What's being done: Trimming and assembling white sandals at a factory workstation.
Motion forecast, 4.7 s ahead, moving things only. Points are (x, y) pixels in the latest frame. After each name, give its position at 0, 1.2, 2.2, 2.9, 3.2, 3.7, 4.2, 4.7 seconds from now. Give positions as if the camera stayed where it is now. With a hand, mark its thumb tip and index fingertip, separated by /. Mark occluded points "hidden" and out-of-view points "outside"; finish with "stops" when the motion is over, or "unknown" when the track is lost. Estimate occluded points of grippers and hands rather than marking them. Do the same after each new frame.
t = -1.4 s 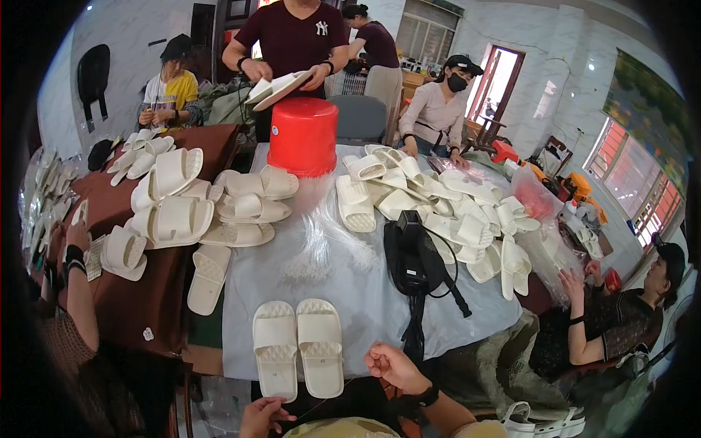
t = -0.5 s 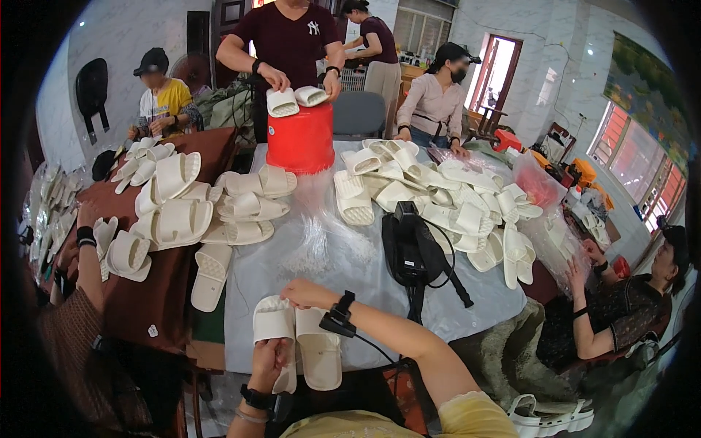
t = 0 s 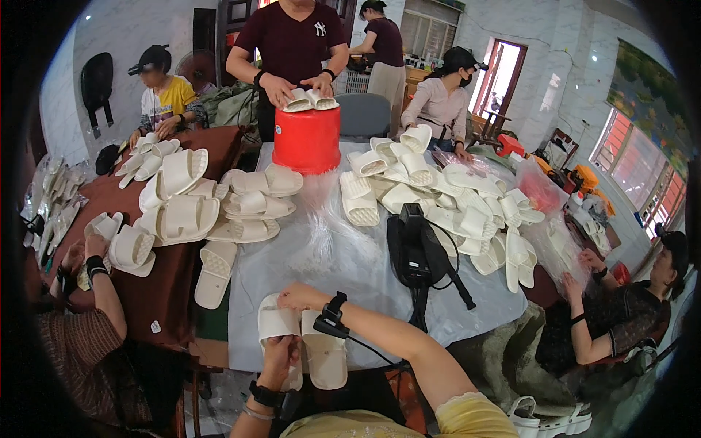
white slide sandal: (325, 345) (325, 345) (325, 345) (337, 345) (344, 344) (344, 346) (341, 348) (341, 343)
thin clear plastic tie: (285, 321) (281, 320) (317, 328) (327, 338) (331, 340) (331, 340) (331, 337) (324, 325)
left hand: (290, 333)/(296, 339) (291, 335)/(295, 337) (287, 292)/(290, 286) (335, 326)/(325, 320) (337, 334)/(333, 327) (335, 336)/(331, 330) (329, 330)/(326, 324) (317, 303)/(314, 299)
right hand: (278, 306)/(283, 308) (274, 305)/(285, 300) (347, 339)/(338, 329) (337, 347)/(328, 349) (336, 342)/(332, 341) (336, 343)/(333, 342) (338, 352)/(334, 353) (344, 340)/(334, 343)

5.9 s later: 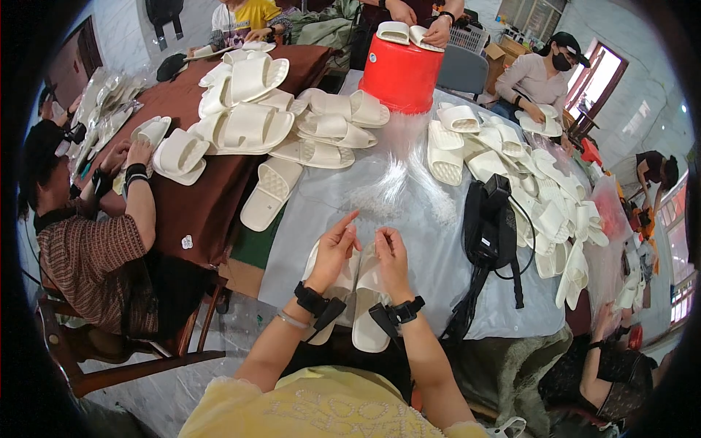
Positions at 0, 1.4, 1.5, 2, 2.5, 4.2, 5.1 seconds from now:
left hand: (354, 228)/(358, 215) (365, 244)/(368, 243) (362, 245)/(365, 245) stops

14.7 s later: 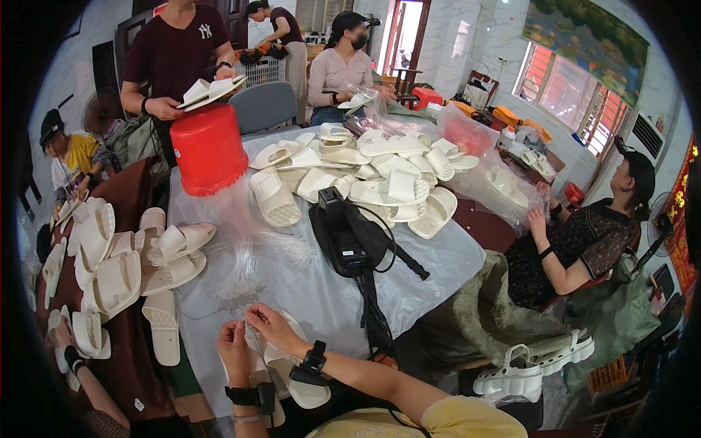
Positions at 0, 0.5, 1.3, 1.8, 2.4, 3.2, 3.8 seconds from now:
white slide sandal: (256, 372) (256, 372) (256, 372) (256, 372) (256, 372) (229, 280) hidden
white slide sandal: (294, 361) (294, 361) (294, 361) (294, 361) (294, 361) (306, 267) hidden
thin clear plastic tie: (248, 326) (248, 327) (246, 327) (249, 326) (257, 327) (277, 217) hidden
left hand: (239, 324)/(242, 325) (240, 324)/(242, 326) (238, 323)/(240, 325) (239, 324)/(243, 328) (245, 322)/(246, 322) (223, 350)/(217, 345) (250, 351)/(246, 347)
right hand: (248, 316)/(248, 316) (248, 316)/(248, 315) (247, 315)/(246, 316) (250, 313)/(247, 313) (255, 309)/(253, 310) (308, 196)/(298, 199) (454, 173)/(455, 170)

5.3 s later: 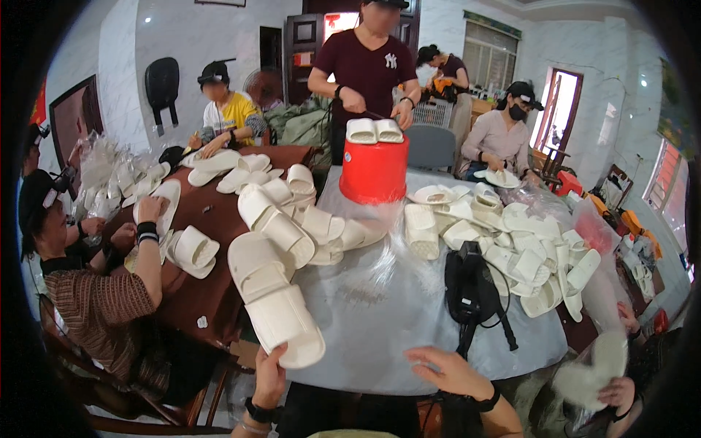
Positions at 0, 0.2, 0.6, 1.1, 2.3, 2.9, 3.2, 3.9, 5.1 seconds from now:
white slide sandal: (285, 323) (297, 365) (305, 413) (316, 355) (344, 348) (342, 355) (342, 351) (341, 358) (341, 358)
white slide sandal: (264, 279) (312, 305) (355, 383) (408, 331) (392, 350) (392, 350) (387, 358) (388, 364) (388, 364)
thin clear plastic tie: hidden hidden hidden hidden hidden hidden hidden (395, 282) (404, 298)
left hand: (283, 345)/(278, 331) (273, 390)/(277, 374) (279, 411)/(290, 400) (294, 390)/(298, 374) (304, 380)/(306, 376) (335, 356)/(335, 328) (336, 351)/(341, 326) (387, 299)/(402, 275) unknown
right hand: (417, 372)/(411, 354) (394, 359)/(395, 319) (384, 398)/(350, 374) (419, 358)/(440, 322) (363, 367)/(364, 352) (371, 343)/(359, 343) (391, 353)/(376, 360) (392, 290)/(401, 289) (404, 317)/(407, 316)

